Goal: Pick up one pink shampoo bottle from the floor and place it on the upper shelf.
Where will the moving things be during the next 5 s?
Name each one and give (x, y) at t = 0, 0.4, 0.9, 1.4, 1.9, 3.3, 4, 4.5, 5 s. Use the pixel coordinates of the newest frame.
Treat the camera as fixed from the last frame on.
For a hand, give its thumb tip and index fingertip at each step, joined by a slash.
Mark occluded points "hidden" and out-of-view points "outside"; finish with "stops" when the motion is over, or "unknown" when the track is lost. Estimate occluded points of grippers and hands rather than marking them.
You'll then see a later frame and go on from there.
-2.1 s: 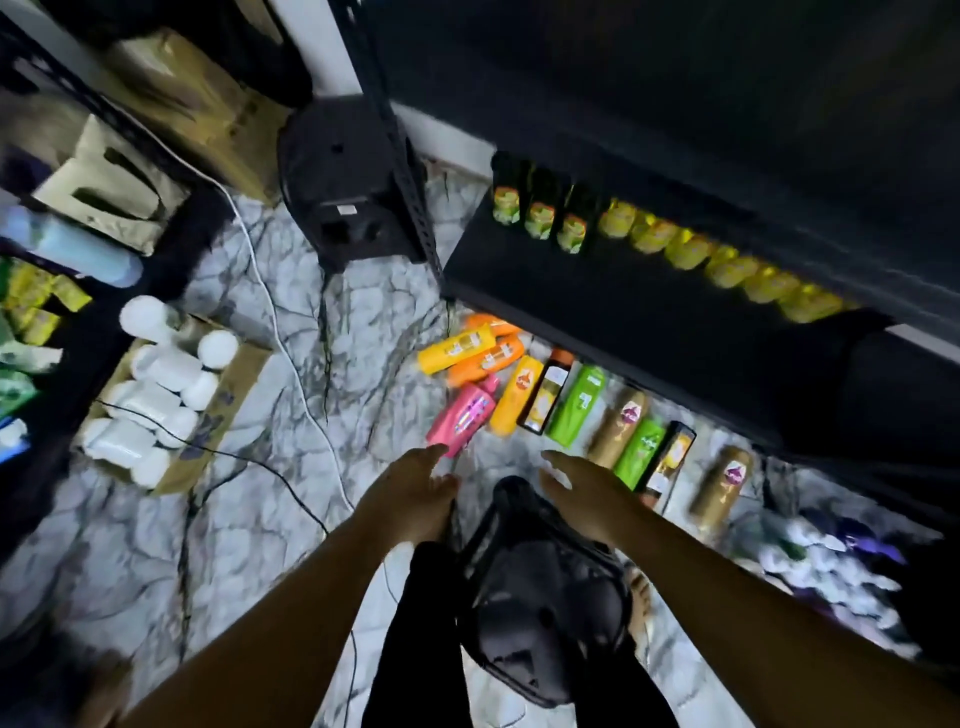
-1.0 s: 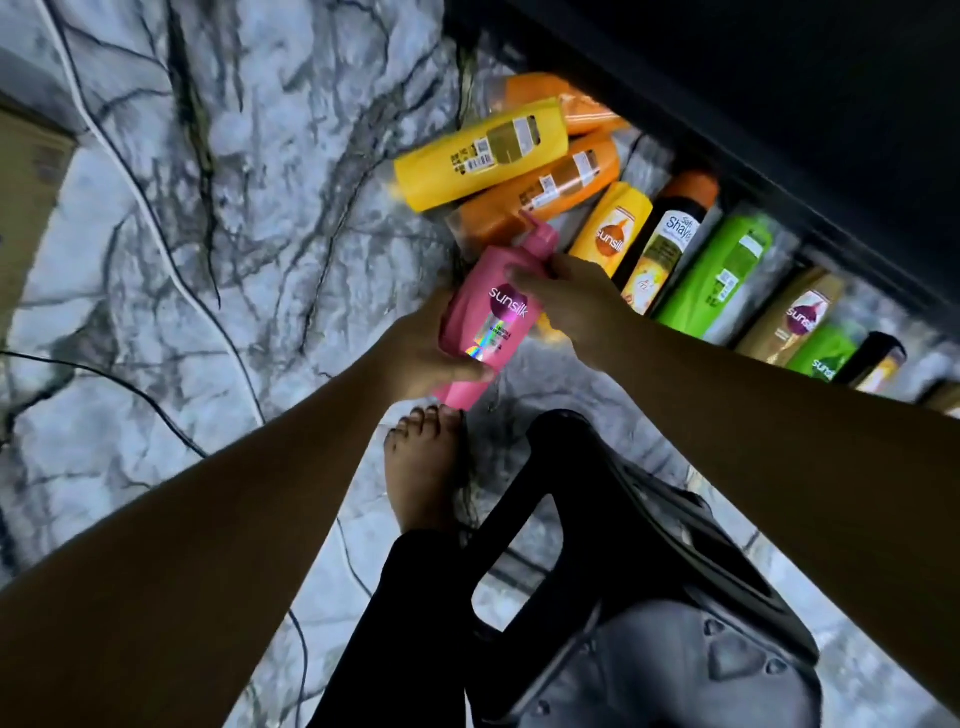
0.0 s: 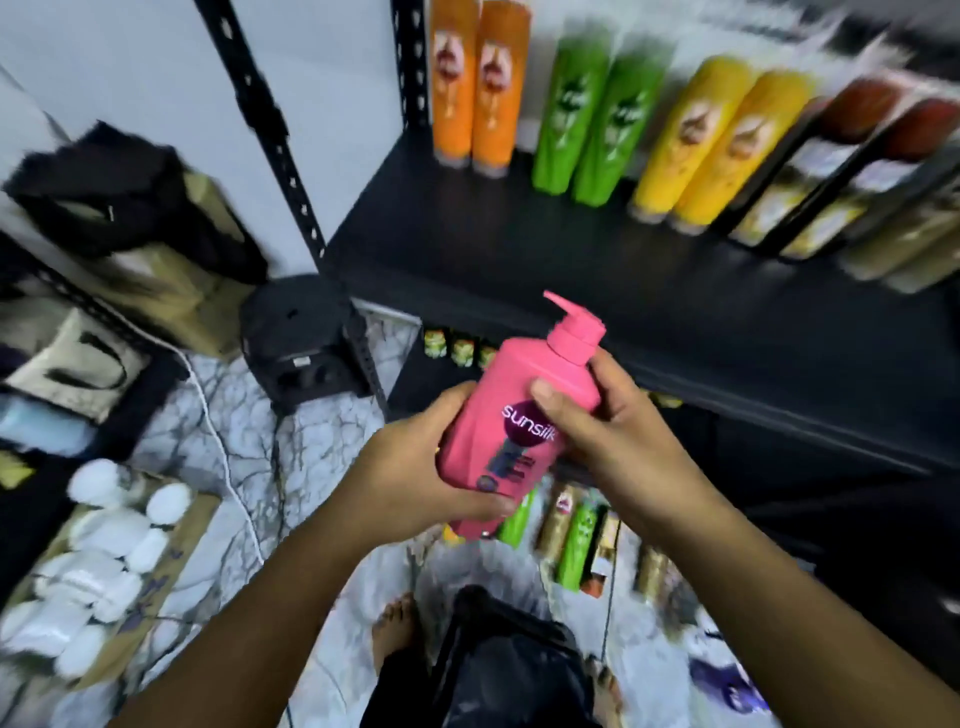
pink pump shampoo bottle: (513, 425) outside hidden hidden hidden hidden hidden hidden hidden
left hand: (508, 513)/(492, 381) outside unknown

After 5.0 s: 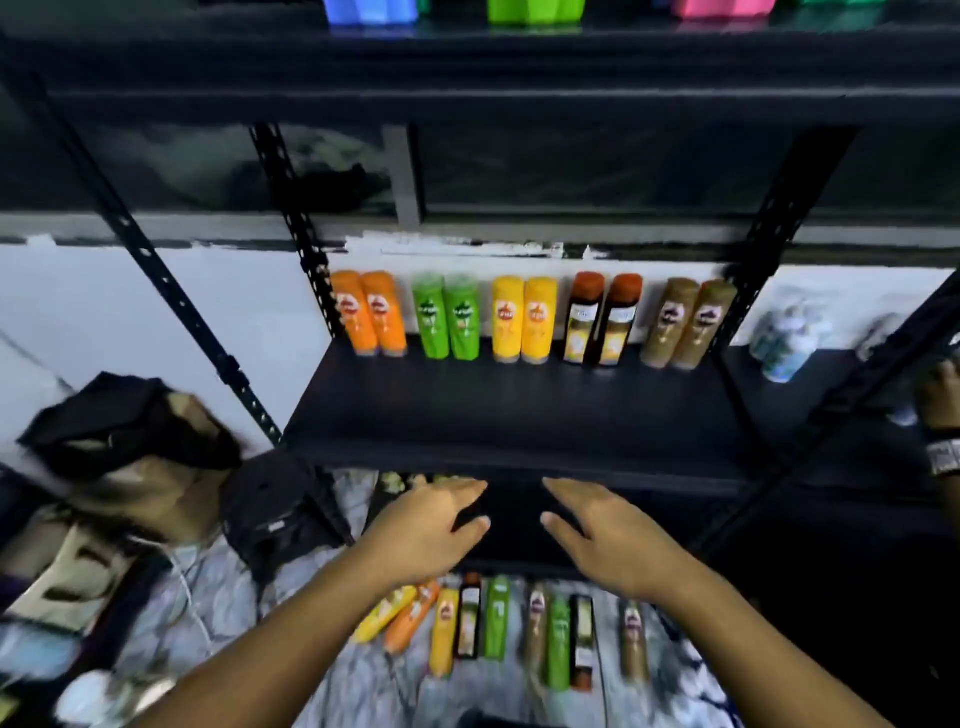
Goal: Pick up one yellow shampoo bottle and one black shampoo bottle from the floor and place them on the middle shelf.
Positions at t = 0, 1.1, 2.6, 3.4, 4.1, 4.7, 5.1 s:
left hand: (489, 513)/(485, 471) (415, 636)/(404, 614) (394, 621)/(388, 615) (404, 613)/(391, 621) (404, 627)/(396, 608) (440, 627)/(434, 619) (446, 625)/(429, 604)
right hand: (545, 511)/(545, 467) (518, 626)/(514, 604) (472, 642)/(477, 625) (431, 615)/(437, 603) (424, 630)/(427, 616) (451, 617)/(454, 608) (458, 605)/(477, 590)

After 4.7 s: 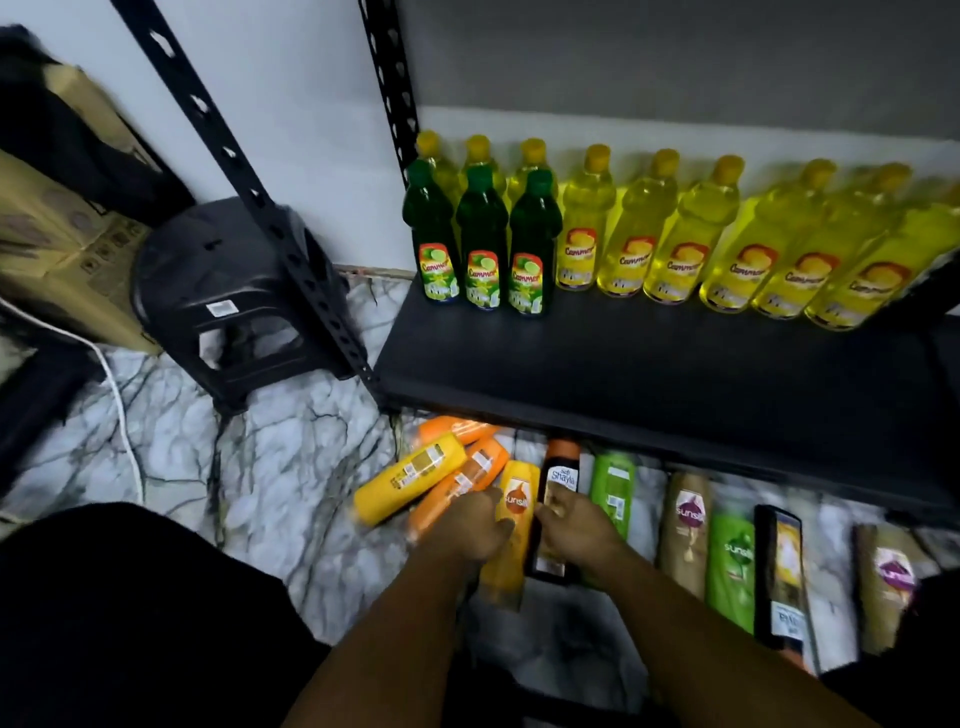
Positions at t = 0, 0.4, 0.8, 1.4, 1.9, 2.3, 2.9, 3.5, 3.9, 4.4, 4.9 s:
yellow Sunsilk bottle: (511, 531) (516, 530) (504, 556) (502, 502) (501, 519) (498, 530) (462, 30) outside outside outside outside
black shampoo bottle with orange cap: (557, 507) (558, 510) (541, 571) (549, 518) (549, 543) (555, 541) (630, 65) outside outside outside outside
left hand: (516, 521)/(502, 505) (521, 517)/(491, 479) (526, 559)/(496, 524) (515, 514)/(511, 456) (509, 552)/(501, 488) (504, 536)/(497, 504) outside unknown
right hand: (538, 506)/(541, 491) (542, 488)/(577, 469) (513, 566)/(550, 539) (533, 526)/(541, 487) (544, 561)/(550, 526) (543, 540)/(562, 511) outside unknown

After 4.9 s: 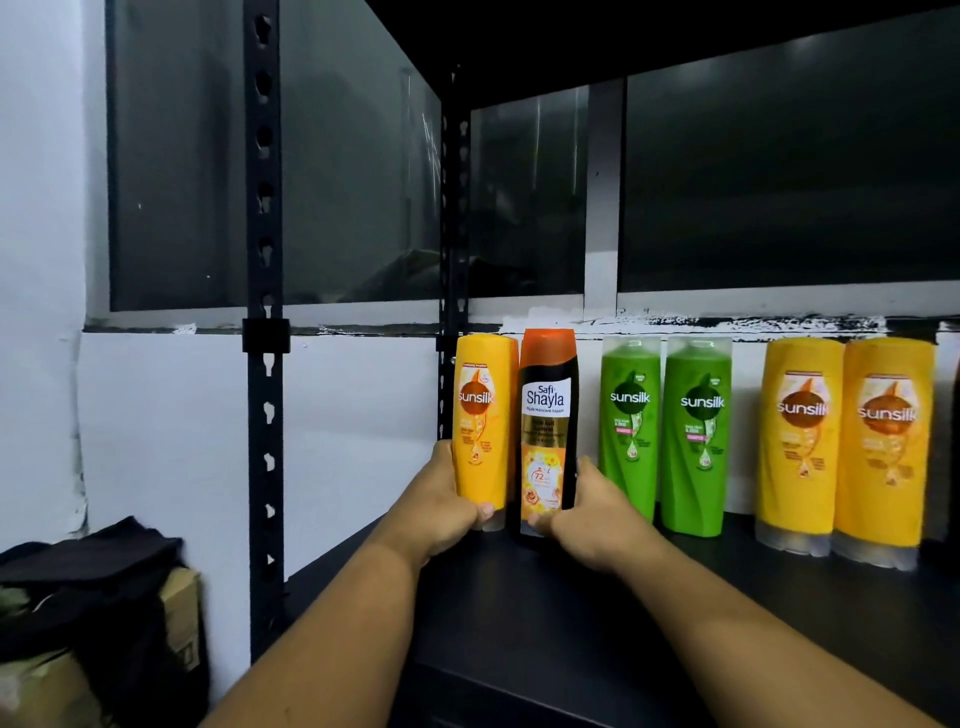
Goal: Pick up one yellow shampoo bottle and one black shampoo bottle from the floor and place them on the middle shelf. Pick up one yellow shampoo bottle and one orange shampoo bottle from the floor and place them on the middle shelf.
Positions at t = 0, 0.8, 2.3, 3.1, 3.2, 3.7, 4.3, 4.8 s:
left hand: (494, 509)/(474, 445) (496, 508)/(479, 448) (498, 537)/(472, 486) outside outside outside outside outside
right hand: (531, 525)/(546, 476) (532, 519)/(553, 472) (540, 544)/(557, 524) outside outside outside outside outside

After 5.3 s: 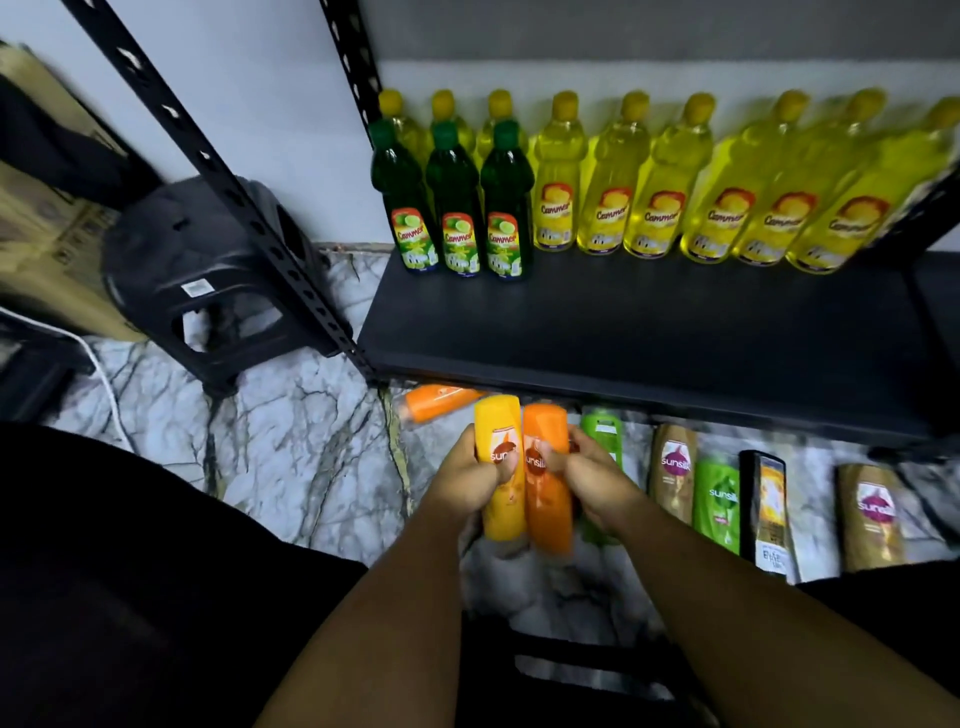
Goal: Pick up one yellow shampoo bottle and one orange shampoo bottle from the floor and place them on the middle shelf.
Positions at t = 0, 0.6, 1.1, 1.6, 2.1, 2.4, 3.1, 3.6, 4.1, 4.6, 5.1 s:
yellow Sunsilk bottle: (501, 473) (503, 525) (494, 504) (500, 484) (494, 457) (491, 282) hidden hidden hidden outside outside
orange Sunsilk bottle: (547, 480) (551, 508) (540, 515) (539, 494) (553, 471) (571, 306) hidden hidden hidden outside outside
left hand: (512, 464)/(509, 442) (513, 516)/(509, 476) (504, 499)/(497, 461) (505, 499)/(506, 458) (486, 446)/(485, 413) (493, 259)/(473, 212) unknown
right hand: (536, 446)/(538, 429) (548, 478)/(545, 435) (550, 506)/(525, 458) (548, 508)/(524, 465) (553, 449)/(568, 423) (576, 235)/(587, 214) unknown

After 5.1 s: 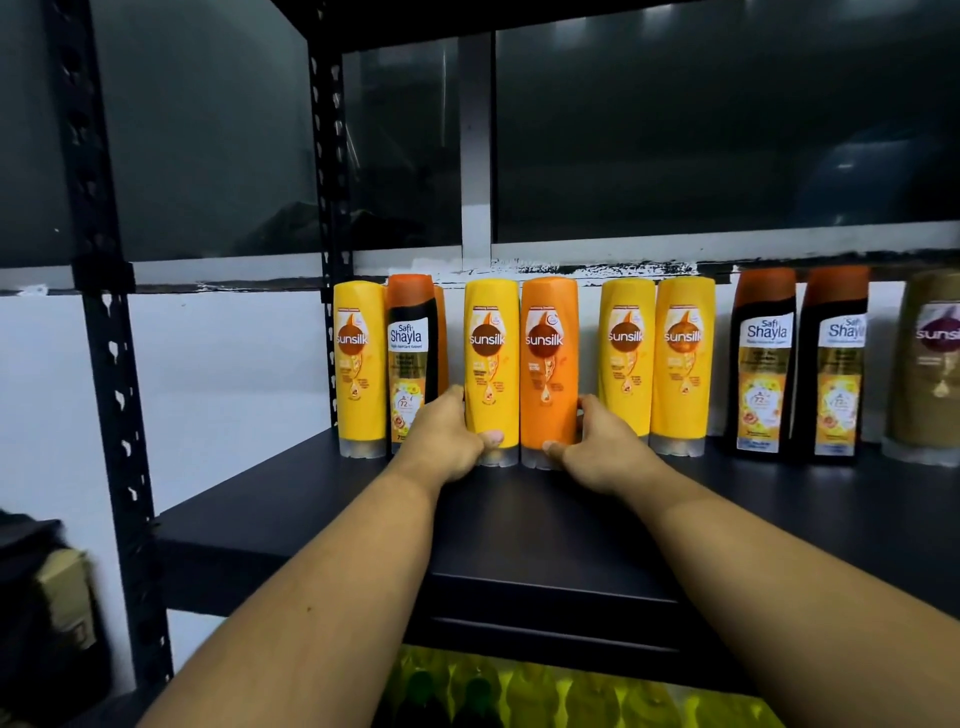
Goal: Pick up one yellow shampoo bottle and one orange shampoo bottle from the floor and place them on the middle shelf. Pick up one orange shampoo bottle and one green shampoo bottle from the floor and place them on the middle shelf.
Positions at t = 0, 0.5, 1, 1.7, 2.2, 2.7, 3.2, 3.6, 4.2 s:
left hand: (502, 435)/(480, 399) (498, 436)/(477, 403) (499, 461)/(479, 409) outside/(505, 624) outside outside outside outside outside
right hand: (542, 441)/(566, 402) (546, 442)/(571, 406) (542, 467)/(568, 427) outside/(555, 644) outside outside outside outside outside

